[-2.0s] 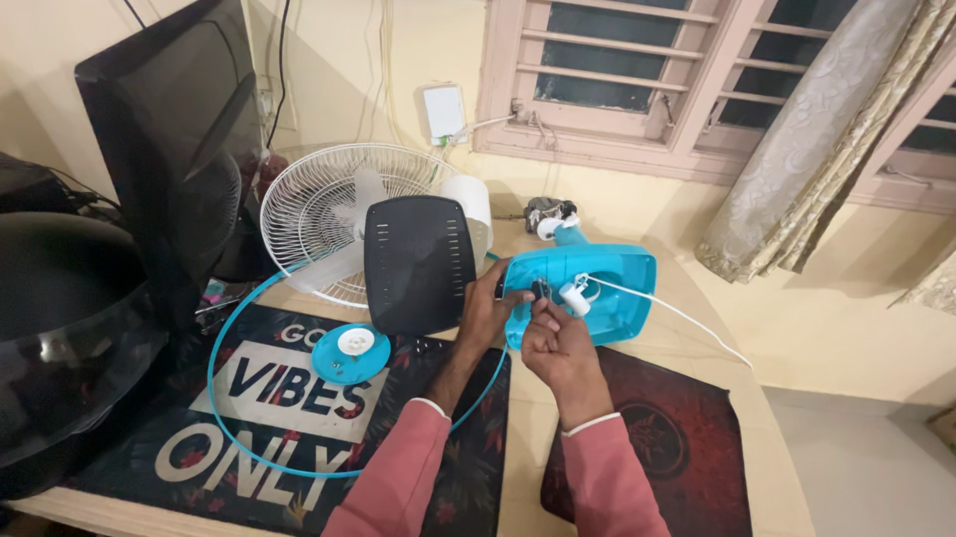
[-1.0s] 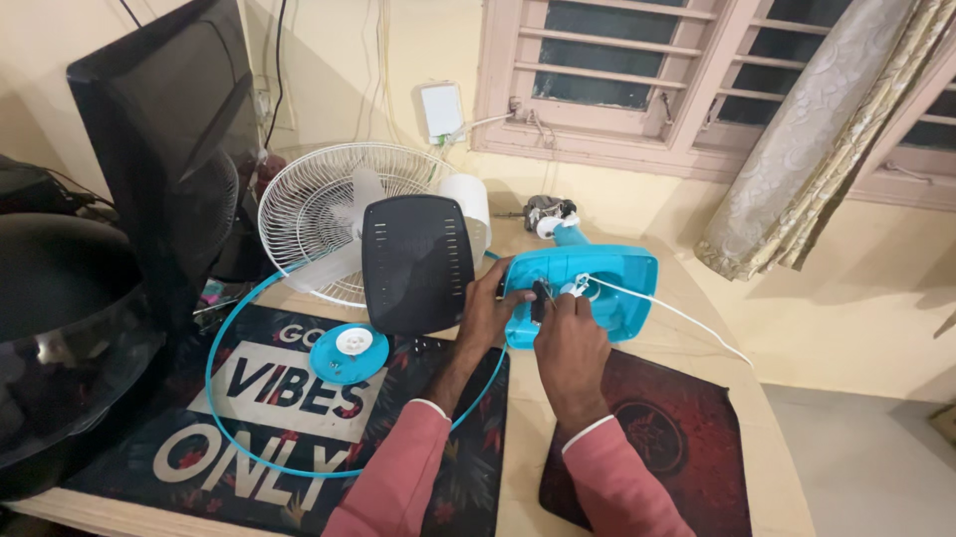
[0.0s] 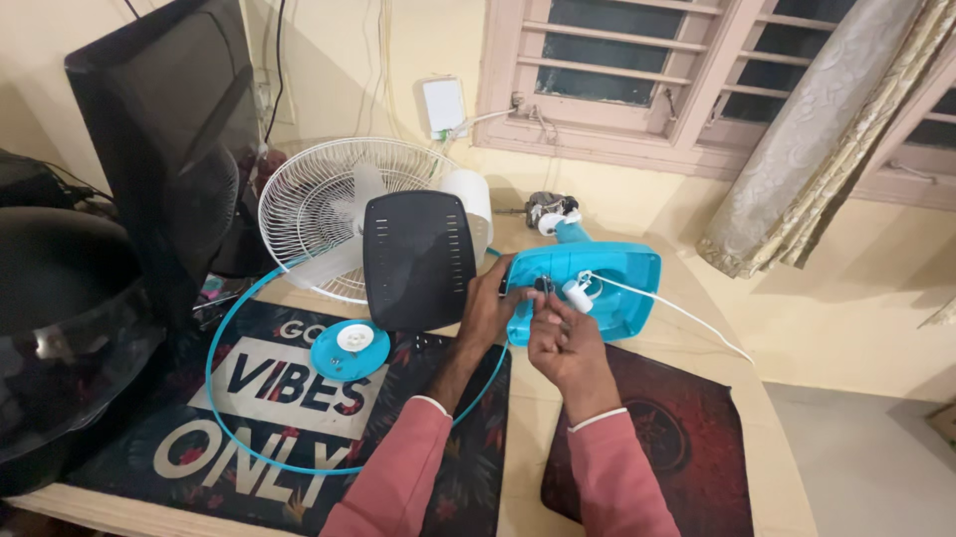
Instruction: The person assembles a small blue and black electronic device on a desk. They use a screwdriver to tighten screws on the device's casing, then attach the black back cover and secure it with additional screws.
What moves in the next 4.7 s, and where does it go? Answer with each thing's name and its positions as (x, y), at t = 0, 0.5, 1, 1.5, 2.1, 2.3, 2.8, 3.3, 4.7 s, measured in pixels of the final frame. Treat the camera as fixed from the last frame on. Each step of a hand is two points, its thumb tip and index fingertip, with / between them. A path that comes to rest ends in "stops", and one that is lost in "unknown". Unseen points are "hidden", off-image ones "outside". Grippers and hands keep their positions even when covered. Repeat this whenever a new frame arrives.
right hand: (555, 293)/(546, 299) (548, 308)/(556, 320) (551, 293)/(549, 299) (556, 297)/(545, 293) (545, 303)/(554, 308) (543, 302)/(552, 308) (554, 296)/(551, 304) (554, 295)/(549, 307) (559, 300)/(544, 299)

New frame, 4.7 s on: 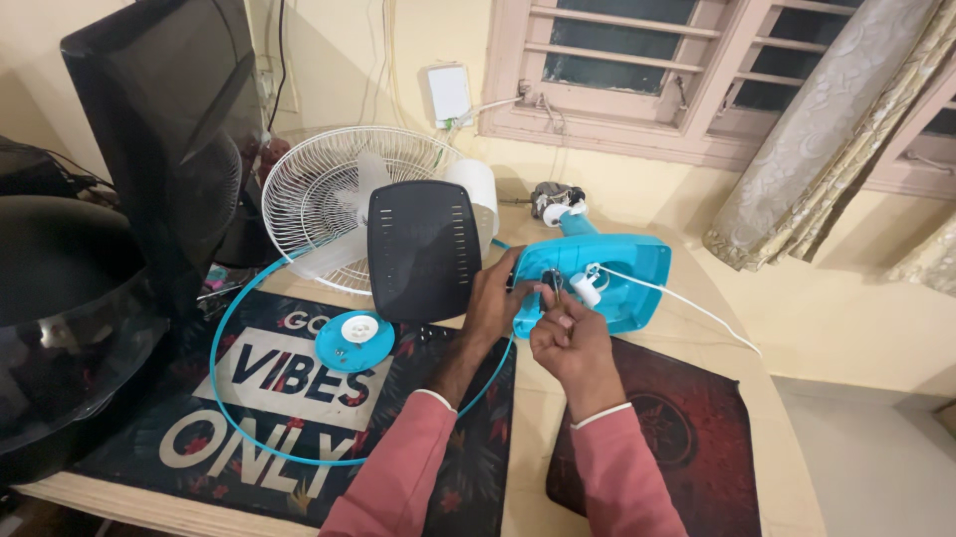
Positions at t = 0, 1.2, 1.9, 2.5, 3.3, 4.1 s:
yellow-handled screwdriver: (557, 300) (561, 303) (598, 326) (584, 345) (590, 322) (643, 338)
left hand: (536, 284)/(531, 249) (540, 284)/(530, 249) (522, 272)/(511, 253) (524, 282)/(514, 269) (518, 276)/(505, 248) (486, 250)/(487, 239)
right hand: (564, 292)/(549, 291) (564, 291)/(556, 298) (586, 326)/(590, 335) (571, 351)/(580, 343) (599, 307)/(596, 306) (651, 300)/(640, 299)

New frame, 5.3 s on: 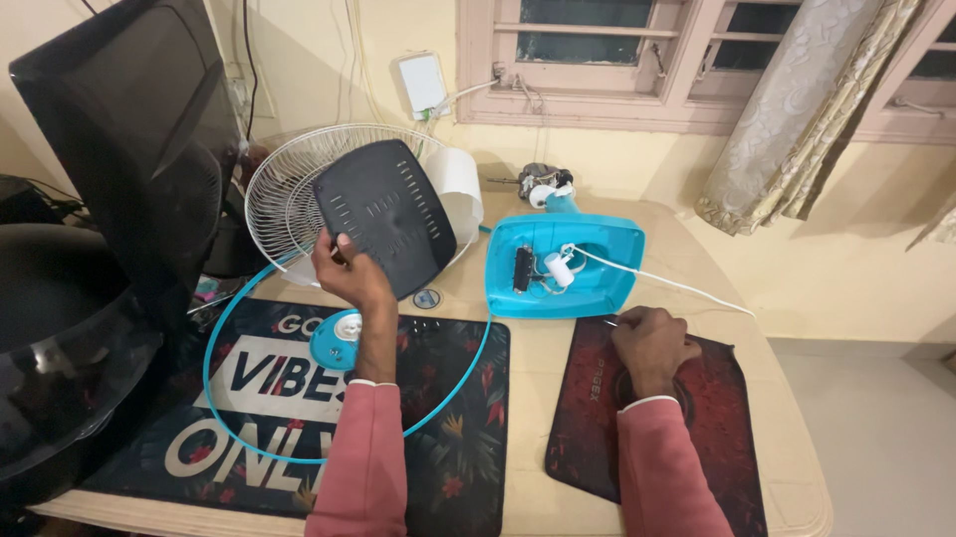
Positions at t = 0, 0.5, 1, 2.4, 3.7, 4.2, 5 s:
black vented base cover: (384, 218) (403, 175) (465, 188) (471, 196) (478, 202) stops
yellow-handled screwdriver: (618, 327) (704, 365) (675, 353) stops
white power cord: (666, 280) (666, 280) (666, 280) (672, 306) stops
left hand: (343, 234)/(332, 226) (373, 222)/(356, 214) (421, 235)/(409, 222) (421, 239)/(417, 224) (426, 241)/(422, 223) stops
right hand: (625, 328)/(621, 320) (653, 317)/(648, 314) (643, 290)/(660, 269) (612, 285)/(611, 266) (549, 306)/(547, 286) (550, 315)/(543, 283) (538, 311)/(536, 282)

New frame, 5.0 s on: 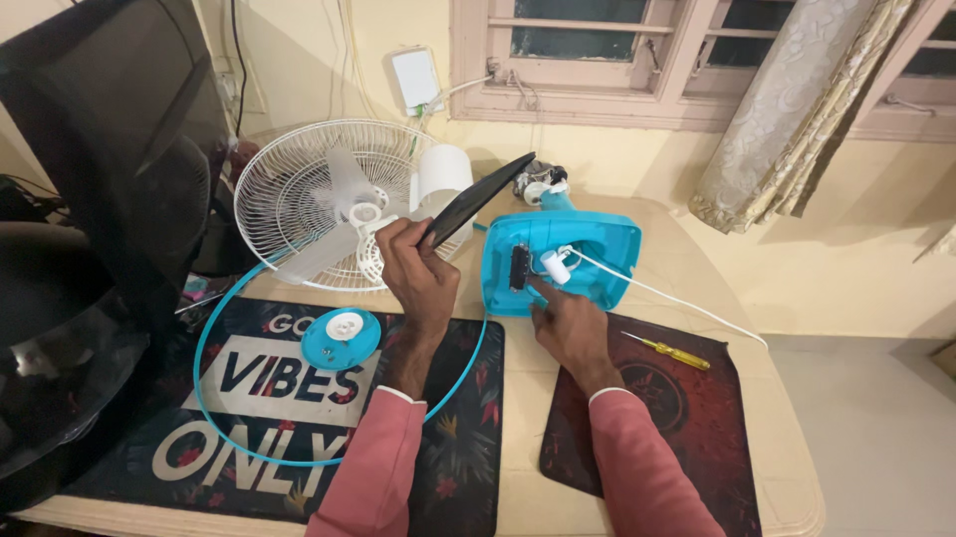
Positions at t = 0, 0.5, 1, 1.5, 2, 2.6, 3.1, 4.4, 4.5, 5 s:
black vented base cover: (476, 201) (478, 201) (480, 202) (488, 204) (490, 206) (488, 206) (490, 207) (514, 213) (519, 218) (508, 228)
left hand: (424, 238)/(423, 221) (425, 242)/(423, 222) (425, 242)/(423, 221) (432, 243)/(431, 225) (435, 243)/(432, 224) (434, 239)/(431, 223) (436, 240)/(433, 223) (458, 249)/(465, 240) (464, 251)/(472, 245) (475, 254)/(486, 253)
right hand: (534, 309)/(532, 280) (540, 305)/(537, 287) (541, 306)/(535, 286) (546, 305)/(564, 299) (527, 284)/(544, 277) (537, 287)/(548, 278) (537, 286)/(545, 286) (608, 317)/(602, 308) (631, 301)/(625, 298) (642, 279)/(635, 281)

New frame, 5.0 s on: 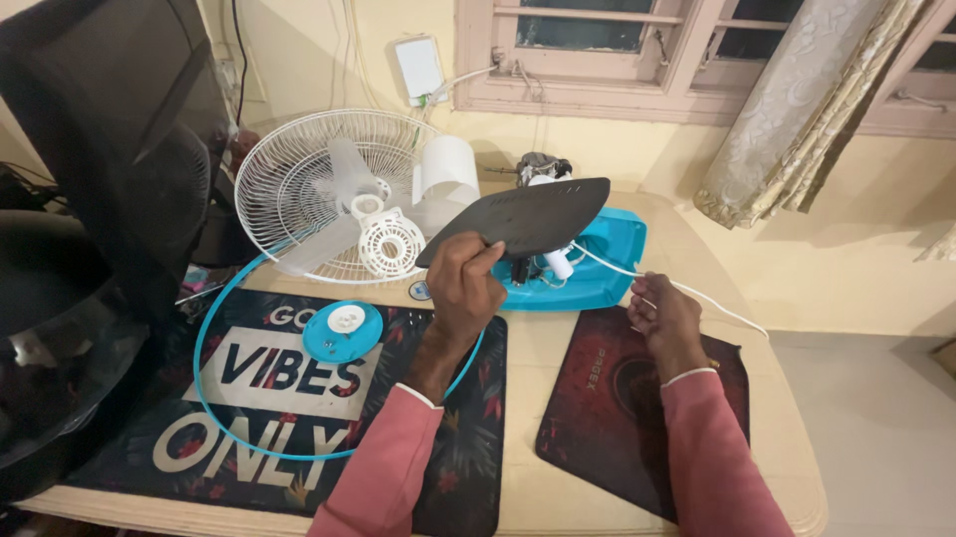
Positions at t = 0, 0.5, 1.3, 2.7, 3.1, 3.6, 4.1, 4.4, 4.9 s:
blue plastic fan base: (568, 264) (568, 264) (568, 264) (568, 264) (571, 213) (571, 211) (571, 211) (571, 211) (564, 209)
black vented base cover: (518, 221) (521, 219) (536, 234) (570, 265) (570, 266) (567, 265) (569, 263) (568, 265) (559, 264)
white power cord: (675, 285) (676, 281) (732, 308) stops
left hand: (484, 247)/(496, 246) (490, 253)/(503, 246) (537, 299)/(543, 284) (493, 266)/(481, 247) (498, 266)/(489, 234) (499, 263)/(490, 232) (499, 263)/(493, 234) (499, 261)/(492, 231) (487, 257)/(480, 228)
right hand: (651, 275)/(644, 276) (647, 266)/(642, 274) (628, 240)/(625, 226) (646, 262)/(648, 243) (642, 259)/(648, 241) (642, 257)/(656, 245) (645, 252)/(660, 243) (641, 250)/(641, 226) (634, 253)/(641, 232)

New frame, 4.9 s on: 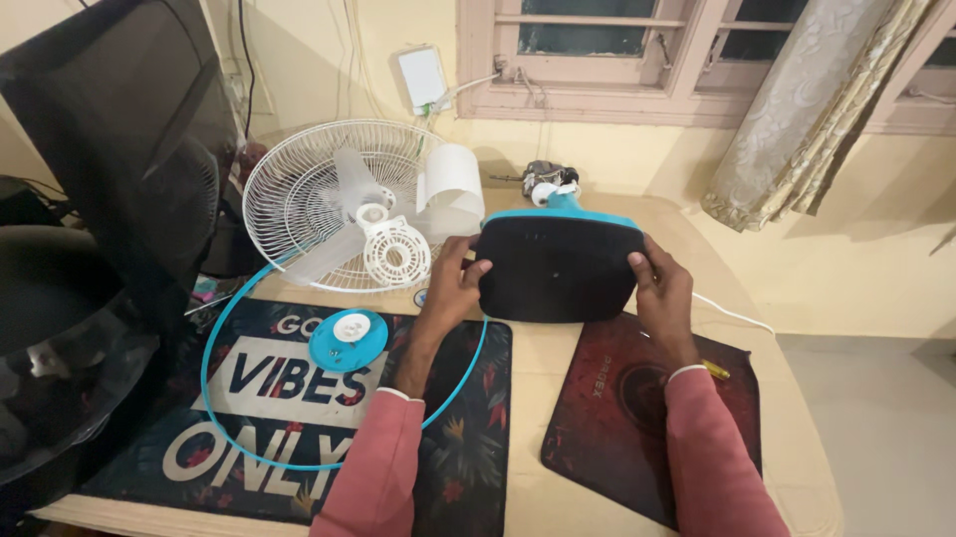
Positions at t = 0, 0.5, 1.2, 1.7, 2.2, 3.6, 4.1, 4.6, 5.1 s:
blue plastic fan base: (562, 213) (570, 207) (579, 222) (575, 223) (576, 220) (571, 220) stops
black vented base cover: (559, 268) (564, 267) (576, 279) (571, 279) (568, 278) stops
left hand: (486, 262)/(479, 234) (509, 289)/(503, 249) (502, 348)/(506, 299) (504, 317)/(501, 286) (501, 308)/(492, 286) (497, 307)/(492, 284) (496, 309)/(489, 265) (496, 309)/(492, 269) (510, 272)/(492, 237)
right hand: (635, 256)/(641, 235) (646, 252)/(650, 231) (633, 271)/(643, 235) (629, 271)/(647, 237) (635, 281)/(639, 250) (623, 312)/(626, 254) (640, 266)/(645, 233) (639, 262)/(647, 244) (623, 262)/(661, 239)

